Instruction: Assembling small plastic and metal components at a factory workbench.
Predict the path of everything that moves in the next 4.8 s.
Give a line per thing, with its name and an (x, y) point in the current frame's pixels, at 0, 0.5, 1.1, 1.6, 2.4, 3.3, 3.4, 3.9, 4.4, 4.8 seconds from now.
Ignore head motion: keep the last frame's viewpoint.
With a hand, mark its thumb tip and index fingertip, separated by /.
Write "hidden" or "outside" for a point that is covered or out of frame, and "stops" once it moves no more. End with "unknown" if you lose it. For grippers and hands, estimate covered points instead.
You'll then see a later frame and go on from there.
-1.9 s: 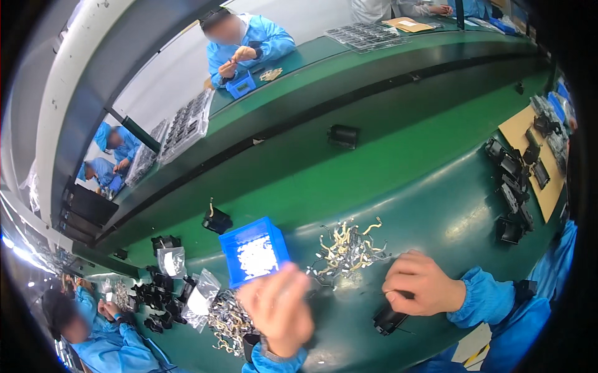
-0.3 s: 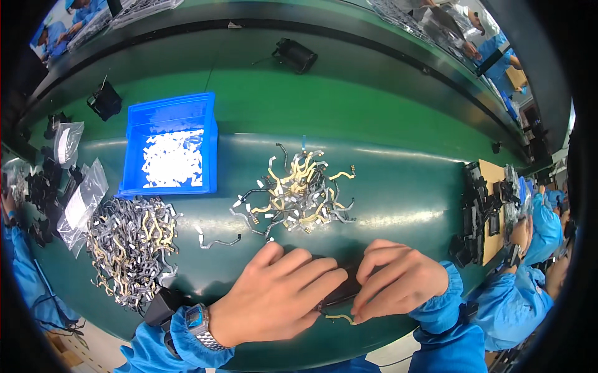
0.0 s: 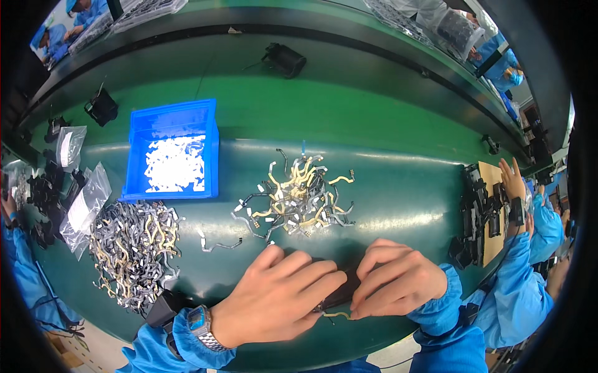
thin gold and black flex cable: (336, 315) (338, 316) (334, 309) (337, 309) (324, 307) (320, 294) (322, 298) (316, 292) hidden hidden
left hand: (313, 313)/(339, 280) (314, 313)/(339, 279) (317, 313)/(339, 279) (318, 313)/(340, 279) (315, 311)/(335, 279) (300, 292)/(301, 289) (302, 291)/(301, 287) (298, 286)/(294, 285) (295, 280)/(292, 281) (313, 303)/(324, 290)
right hand: (363, 317)/(356, 315) (364, 316)/(357, 314) (355, 317)/(351, 317) (358, 316)/(353, 315) (336, 312)/(332, 310) (324, 311)/(315, 277) (325, 312)/(315, 278) (326, 307)/(316, 273) (332, 308)/(313, 273) (336, 302)/(321, 268)

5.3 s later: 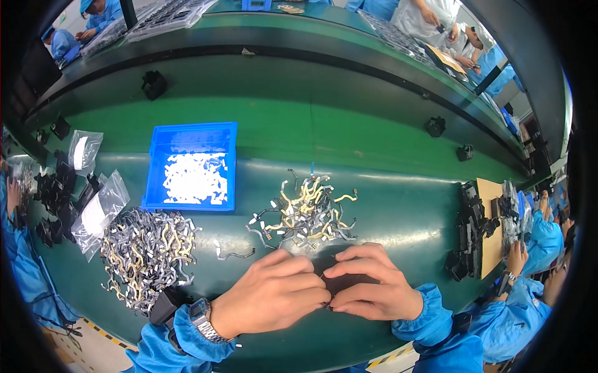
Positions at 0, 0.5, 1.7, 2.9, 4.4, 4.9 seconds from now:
black plastic housing: (344, 285) (336, 284) (325, 277) (323, 90) stops
left hand: (316, 305)/(322, 299) (317, 311)/(326, 300) (324, 305)/(328, 295) (323, 274)/(329, 268) (278, 232)/(283, 231) (310, 269)/(321, 261)
right hand: (333, 311)/(336, 303) (332, 319)/(336, 311) (338, 309)/(334, 308) (357, 127)/(372, 91) (346, 321)/(313, 303) (329, 276)/(329, 265)

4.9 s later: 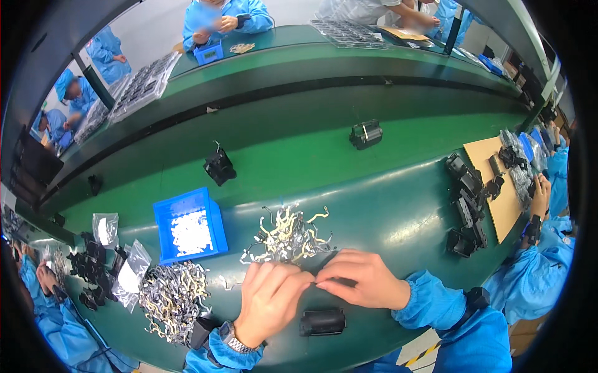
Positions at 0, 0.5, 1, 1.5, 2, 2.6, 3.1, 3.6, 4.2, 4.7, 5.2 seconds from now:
black plastic housing: (322, 322) (322, 322) (322, 322) (322, 322) (322, 322) (322, 322) (322, 322) (322, 322) (329, 324) (327, 306) (327, 306)
thin gold and black flex cable: (314, 282) (316, 276) (315, 278) (316, 280) (316, 285) (317, 277) (319, 291) (321, 294) (337, 328) (332, 327) (331, 326)
left hand: (304, 285)/(308, 276) (312, 288)/(309, 284) (313, 289)/(310, 284) (314, 292)/(307, 286) (311, 288)/(306, 286) (181, 252)/(189, 226) (311, 298)/(310, 290) (314, 300)/(311, 290) (319, 338)/(330, 313) (325, 325)/(326, 293) (326, 325)/(327, 293)
right hand: (321, 287)/(318, 278) (323, 283)/(321, 266) (323, 288)/(322, 274) (324, 289)/(324, 276) (323, 288)/(323, 276) (331, 285)/(329, 280) (326, 291)/(320, 285) (329, 297)/(324, 290) (361, 327)/(358, 326) (353, 329)/(347, 328) (353, 328)/(348, 327)

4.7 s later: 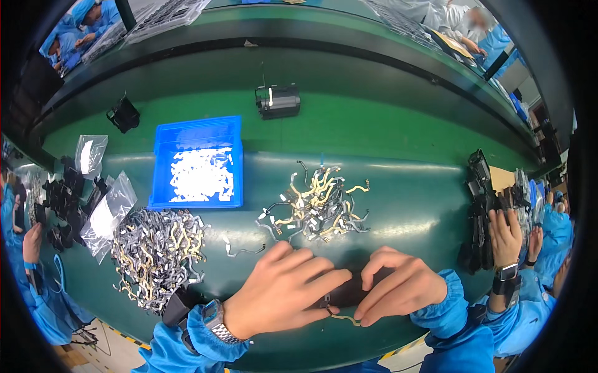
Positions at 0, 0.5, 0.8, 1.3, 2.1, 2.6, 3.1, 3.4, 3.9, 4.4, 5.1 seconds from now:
black plastic housing: (342, 292) (341, 292) (341, 292) (344, 293) (352, 292) (353, 293) (353, 293) (355, 288) (360, 285) (356, 277) (346, 277)
thin gold and black flex cable: (346, 318) (345, 317) (346, 311) (331, 307) hidden hidden hidden hidden hidden hidden hidden
left hand: (331, 313)/(345, 277) (333, 313)/(347, 277) (333, 313)/(347, 277) (328, 308)/(346, 277) (317, 296)/(315, 292) (317, 292)/(316, 290) (314, 285)/(318, 284) (310, 281)/(317, 279) (326, 301)/(332, 289) (325, 298)/(333, 289) (329, 307)/(334, 299)
right hand: (369, 323)/(363, 321) (369, 322)/(364, 321) (366, 318)/(361, 314) (346, 319)/(338, 317) (339, 310)/(337, 295) (338, 306)/(333, 270) (340, 308)/(334, 272) (346, 304)/(335, 269) (348, 306)/(336, 283) (344, 303)/(347, 291) (344, 312)/(350, 303)

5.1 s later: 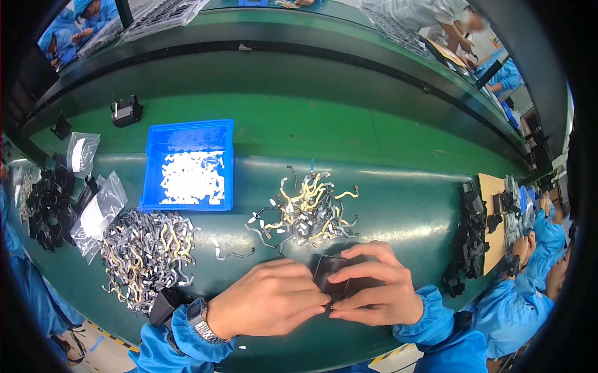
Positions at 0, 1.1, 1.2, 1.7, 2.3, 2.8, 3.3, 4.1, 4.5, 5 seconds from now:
black plastic housing: (336, 280) (463, 104) (430, 102) (469, 73) stops
black plastic housing: hidden hidden hidden hidden hidden hidden (472, 172) (335, 310) stops
black plastic housing: hidden hidden hidden hidden (446, 172) (448, 212) stops
left hand: (319, 310)/(324, 302) (317, 278)/(330, 269) (319, 279)/(331, 271) (306, 275)/(311, 268) (311, 272)/(313, 270) (313, 275)/(313, 272) (310, 277)/(309, 274) (280, 248)/(284, 243) (289, 240)/(296, 233) (291, 236)/(289, 234)
right hand: (334, 315)/(340, 306) (349, 177)/(365, 132) (352, 157)/(373, 121) (409, 176)/(422, 139) (432, 184)/(438, 153) (436, 180)/(438, 176) (466, 156)/(463, 151) (351, 264)/(334, 259) (349, 245)/(342, 238) (338, 245)/(338, 231)

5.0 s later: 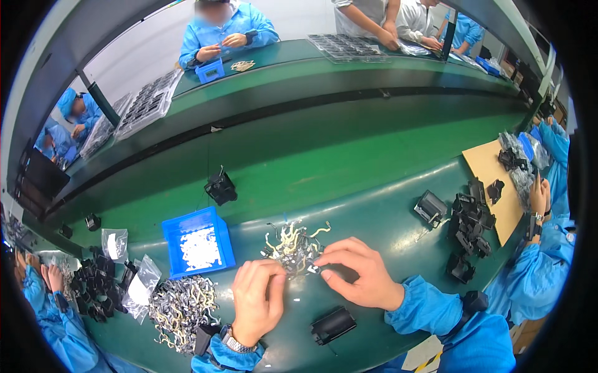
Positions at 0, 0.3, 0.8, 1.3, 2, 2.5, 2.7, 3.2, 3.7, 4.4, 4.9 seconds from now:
black plastic housing: (333, 325) (333, 325) (333, 325) (333, 325) (333, 325) (333, 325) (333, 325) (333, 325) (331, 308) stops
thin gold and black flex cable: hidden (305, 284) (316, 282) (316, 285) (314, 288) (304, 295) (313, 298) (337, 282) (335, 332) (330, 322) (328, 320)
left hand: (283, 275)/(280, 274) (299, 285)/(294, 278) (314, 299)/(312, 292) (310, 296)/(306, 293) (227, 268)/(228, 269) (301, 302)/(299, 286) (307, 303)/(306, 298) (321, 345)/(315, 314) (320, 329)/(324, 301) stops
right hand: (323, 273)/(318, 262) (315, 289)/(310, 282) (320, 287)/(312, 280) (320, 293)/(316, 282) (325, 291)/(324, 283) (321, 294)/(313, 288) (320, 299)/(315, 290) (343, 286)/(342, 279) (357, 332)/(350, 329) (351, 322)/(344, 318) (346, 321)/(338, 320)

